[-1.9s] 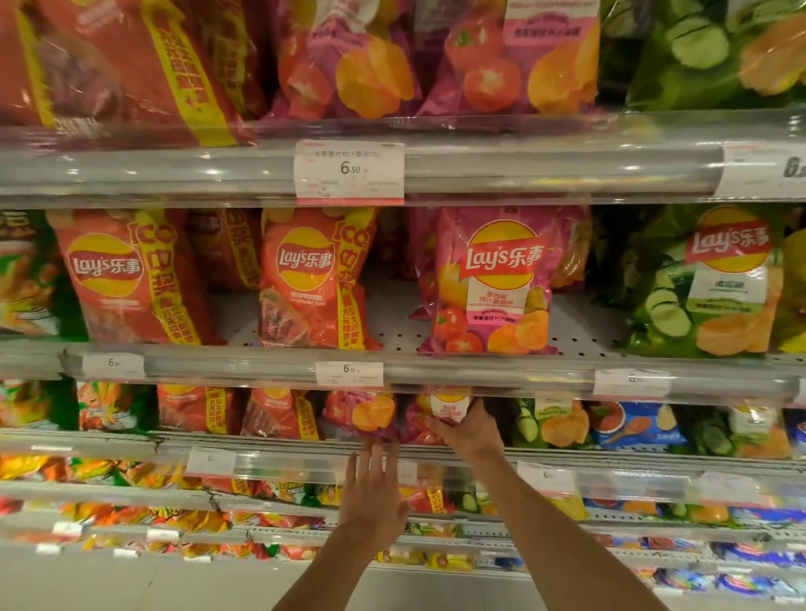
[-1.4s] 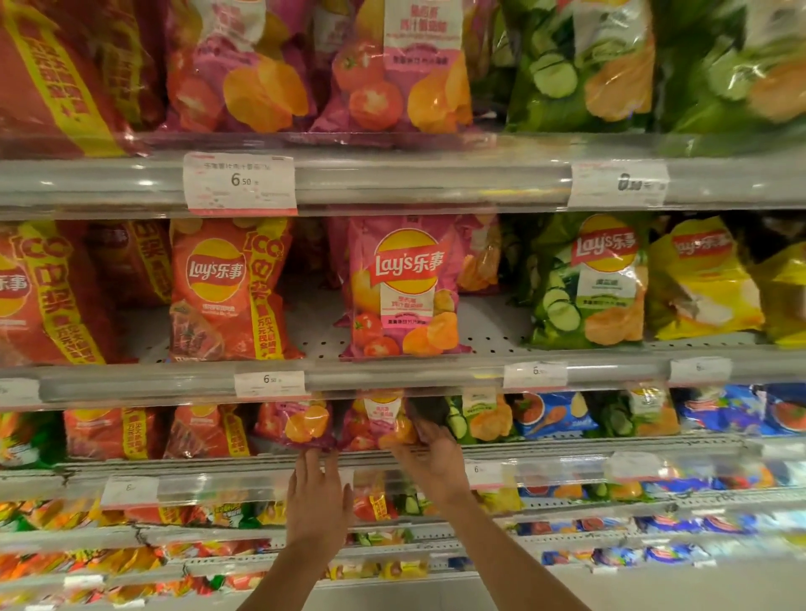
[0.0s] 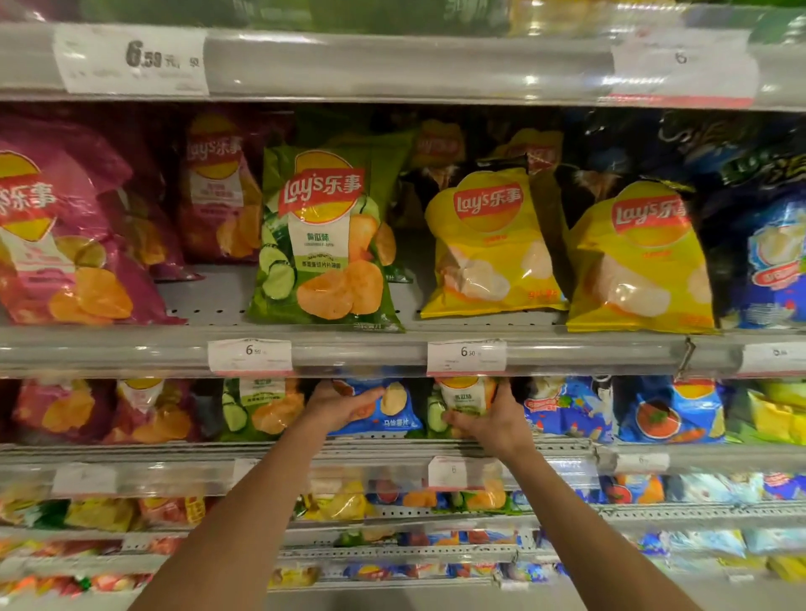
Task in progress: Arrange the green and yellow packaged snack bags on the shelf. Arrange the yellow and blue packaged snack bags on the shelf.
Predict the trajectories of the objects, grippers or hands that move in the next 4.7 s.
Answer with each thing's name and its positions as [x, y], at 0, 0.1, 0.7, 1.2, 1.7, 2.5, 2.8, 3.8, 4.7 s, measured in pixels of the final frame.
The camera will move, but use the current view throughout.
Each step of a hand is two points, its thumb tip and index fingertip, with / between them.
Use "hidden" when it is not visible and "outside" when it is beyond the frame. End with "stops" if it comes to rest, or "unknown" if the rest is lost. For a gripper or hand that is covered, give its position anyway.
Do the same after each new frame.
green cucumber Lay's chip bag: [462, 403] [462, 404] [516, 426] [604, 463] [578, 476] [365, 401] [360, 403] [375, 414] [375, 414]
blue Lay's chip bag: [377, 407] [376, 407] [396, 407] [477, 404] [472, 403] [476, 411] stops
blue Lay's chip bag with black top: [674, 411] [674, 411] [674, 411] [674, 411] [674, 411] [674, 411] [674, 411] [674, 411] [648, 414]
left hand: [384, 394]/[362, 390] [384, 394]/[354, 387] [397, 398]/[366, 402] [481, 417]/[459, 398] [483, 425]/[452, 401] [322, 475]/[315, 423] [320, 484]/[315, 424] [441, 487]/[431, 455] [593, 406]/[560, 396]
right hand: [444, 416]/[484, 384] [447, 414]/[481, 386] [493, 446]/[539, 427] [570, 508]/[611, 485] [556, 532]/[592, 499] [361, 399]/[392, 379] [346, 414]/[391, 391] [508, 451]/[513, 441] [665, 418]/[686, 386]

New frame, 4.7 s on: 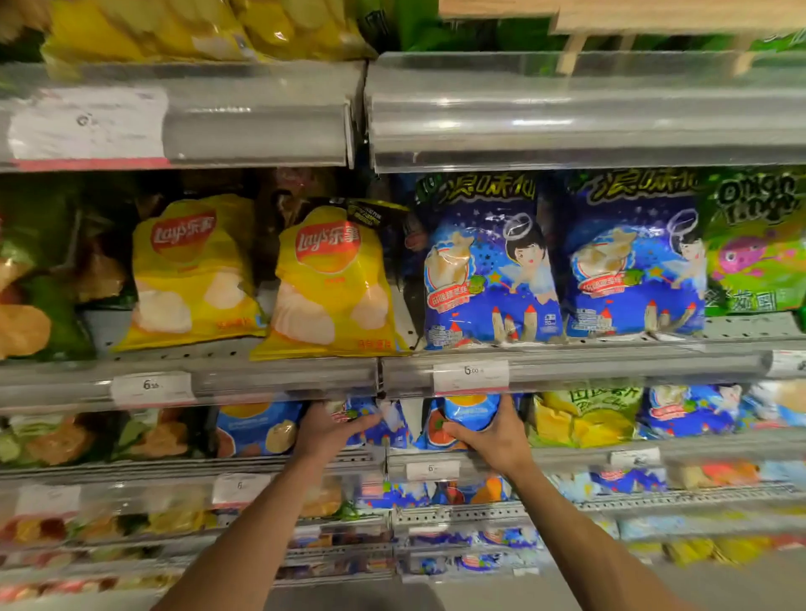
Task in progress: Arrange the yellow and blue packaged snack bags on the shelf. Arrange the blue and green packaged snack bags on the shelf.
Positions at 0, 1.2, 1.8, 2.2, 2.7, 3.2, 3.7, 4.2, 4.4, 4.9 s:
dark blue Lonely God snack bag: [371, 422] [437, 424] [485, 418] stops
blue Lay's chip bag with black top: [462, 420] [536, 456] [585, 509] [506, 481] [366, 421] [350, 421] [353, 423] [339, 428] stops
left hand: [378, 418]/[353, 409] [437, 421]/[395, 430] [497, 424]/[467, 415] [417, 442]/[398, 428] [319, 495]/[307, 447] [312, 485]/[304, 436] [335, 499]/[325, 460] [520, 459]/[519, 446] [571, 454]/[562, 434] [621, 423]/[588, 407]
right hand: [446, 427]/[480, 393] [515, 493]/[544, 471] [566, 553]/[603, 529] [491, 526]/[524, 494] [352, 426]/[377, 412] [327, 432]/[363, 409] [351, 454]/[389, 420] [619, 469]/[628, 463] [700, 456]/[717, 450] [709, 426]/[728, 408]

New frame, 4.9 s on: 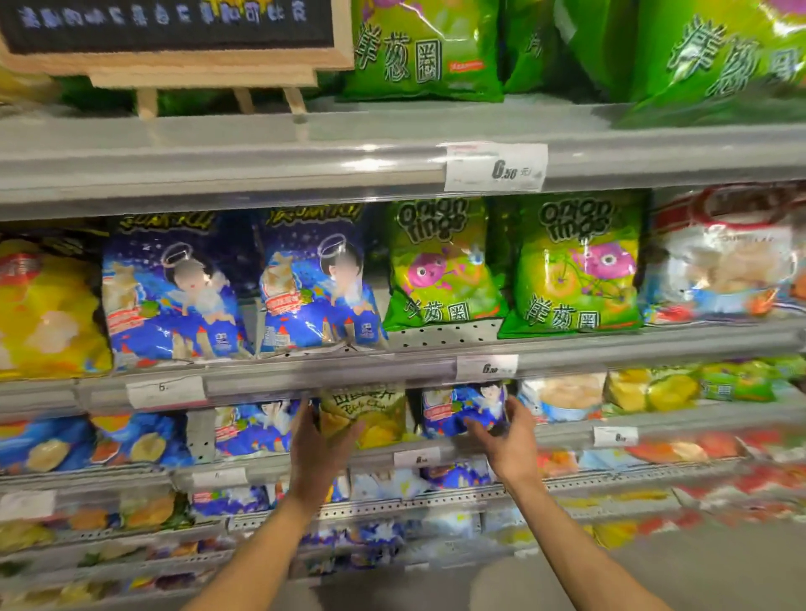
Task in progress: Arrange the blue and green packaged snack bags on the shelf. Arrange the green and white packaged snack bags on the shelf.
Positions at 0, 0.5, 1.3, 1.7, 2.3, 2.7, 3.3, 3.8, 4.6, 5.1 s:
green-yellow durian potato chip bag: [365, 417] [369, 413] [408, 413] [479, 405] [463, 407] [478, 407] stops
dark blue Lonely God snack bag: [463, 409] [456, 407] [526, 428] [611, 441] [560, 451] [450, 449] [358, 420] stops
left hand: [367, 426]/[344, 412] [375, 418]/[339, 394] [407, 418]/[377, 409] [475, 403]/[450, 407] [469, 424]/[448, 406] [352, 477]/[353, 453] [326, 487]/[311, 442] [340, 491]/[318, 453] [522, 429]/[539, 439] [582, 402]/[544, 383]
right hand: [463, 424]/[496, 406] [447, 405]/[481, 387] [513, 459]/[536, 439] [599, 485]/[617, 465] [554, 497]/[575, 470] [440, 488]/[463, 460] [345, 423]/[381, 387] [350, 439]/[390, 405] [676, 441]/[687, 430] [664, 387]/[678, 362]

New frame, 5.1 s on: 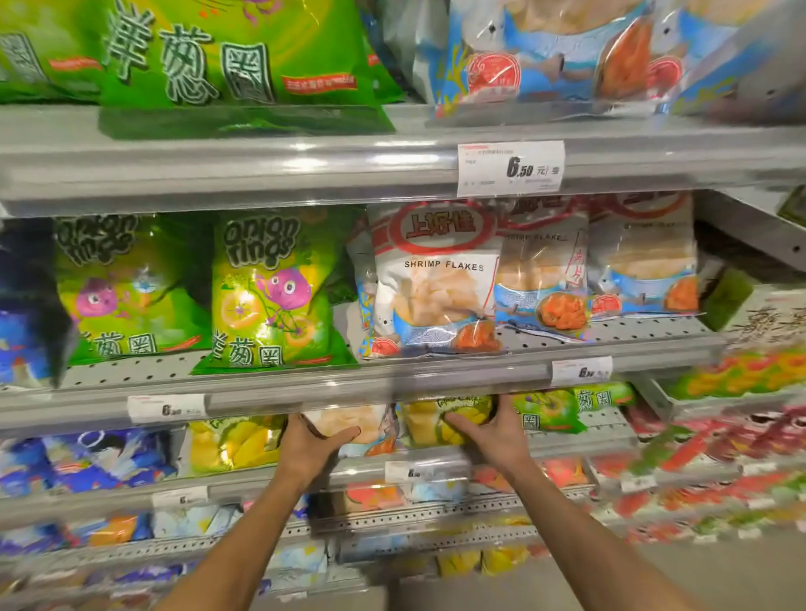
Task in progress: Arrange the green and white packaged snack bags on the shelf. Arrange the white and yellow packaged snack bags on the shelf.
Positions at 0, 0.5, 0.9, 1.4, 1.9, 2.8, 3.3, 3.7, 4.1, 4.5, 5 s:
white shrimp flakes bag: [351, 428] [351, 429] [357, 425] [448, 414] [438, 416] [448, 410] stops
green-yellow durian potato chip bag: [443, 420] [443, 420] [484, 423] [587, 450] [535, 462] [327, 432] [333, 433] [335, 418] stops
orange grapefruit potato chip bag: [374, 498] [374, 498] [374, 498] [374, 498] [374, 498] [374, 498] [374, 498] [374, 498] [374, 498] [374, 498] [364, 473]
light blue corn stick snack bag: [437, 490] [437, 490] [437, 490] [437, 490] [437, 490] [437, 490] [437, 490] [437, 490] [437, 490] [437, 490] [419, 480]
left hand: [357, 435]/[322, 414] [354, 435]/[334, 416] [362, 426]/[332, 416] [445, 402]/[437, 419] [447, 430]/[427, 416] [290, 513]/[275, 458] [295, 520]/[277, 455] [302, 519]/[287, 478] [344, 538]/[328, 519] [365, 503]/[335, 482] [368, 479]/[341, 464]
right hand: [446, 418]/[478, 389] [442, 414]/[477, 393] [473, 427]/[524, 402] [567, 482]/[595, 459] [524, 502]/[547, 471] [326, 424]/[360, 404] [331, 433]/[383, 405] [371, 468]/[384, 446] [450, 514]/[455, 519] [419, 492]/[444, 476] [411, 475]/[440, 482]

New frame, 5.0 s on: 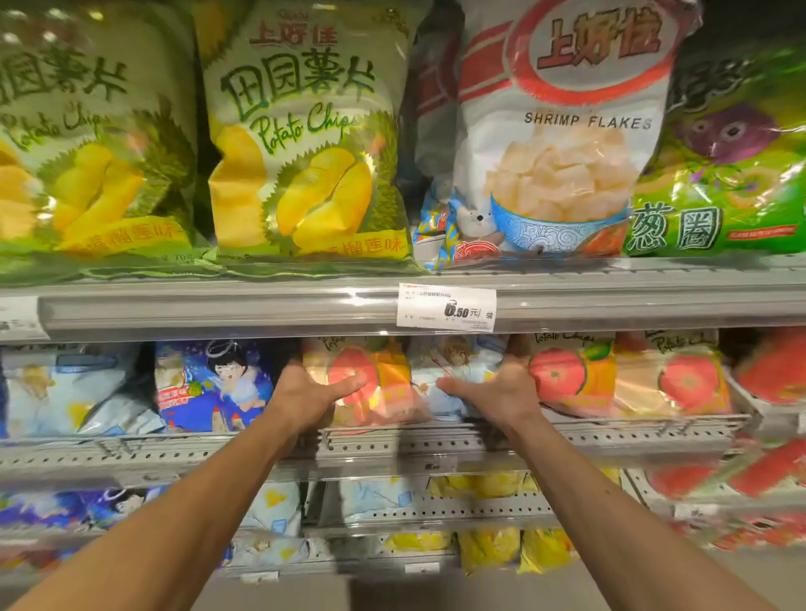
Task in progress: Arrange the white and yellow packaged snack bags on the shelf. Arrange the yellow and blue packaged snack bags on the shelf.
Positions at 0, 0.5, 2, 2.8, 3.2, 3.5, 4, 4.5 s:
orange grapefruit potato chip bag: [361, 380] [364, 382] [500, 385] stops
light blue corn stick snack bag: [453, 374] [498, 379] [399, 420] [347, 385] [334, 384] stops
light blue corn stick snack bag: [72, 388] [72, 388] [72, 388] [72, 388] [72, 388] [72, 388] [49, 394] [64, 391]
dark blue Lonely God snack bag: [214, 384] [214, 384] [214, 384] [214, 384] [214, 384] [214, 384] [195, 387] [207, 389]
left hand: [366, 379]/[327, 364] [362, 375]/[313, 350] [245, 486]/[257, 439] [183, 503]/[203, 423] [180, 501]/[201, 421] [117, 495]/[121, 441] [53, 400]/[27, 366] [71, 381]/[46, 365]
right hand: [436, 378]/[484, 393] [484, 382]/[529, 368] [379, 463]/[416, 422] [327, 402]/[385, 374] [324, 418]/[369, 383] [275, 425]/[322, 390] [165, 396]/[239, 369] [191, 391]/[241, 370]

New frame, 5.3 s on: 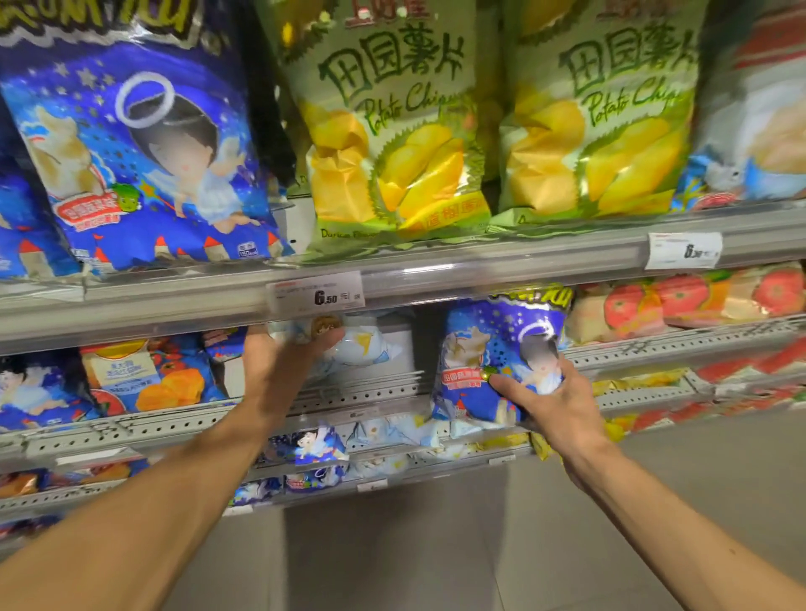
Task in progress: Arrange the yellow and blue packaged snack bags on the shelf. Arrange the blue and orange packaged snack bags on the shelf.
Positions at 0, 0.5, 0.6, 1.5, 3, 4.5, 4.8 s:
light blue corn stick snack bag: [353, 345] [419, 336] [417, 337] [432, 336] stops
dark blue Lonely God snack bag: [500, 357] [561, 395] [544, 399] [279, 392] [285, 357] stops
blue and orange chip bag: [151, 375] [151, 375] [151, 375] [151, 375] [151, 375] [142, 374] [138, 388]
left hand: [340, 332]/[316, 313] [434, 338]/[393, 311] [440, 337]/[392, 314] [143, 480]/[149, 409] [159, 480]/[143, 399] [6, 389]/outside outside
right hand: [490, 382]/[509, 361] [554, 451]/[569, 419] [544, 459]/[556, 424] [263, 424]/[305, 379] [282, 374]/[325, 340] [95, 373]/[170, 365] [80, 393]/[171, 356]

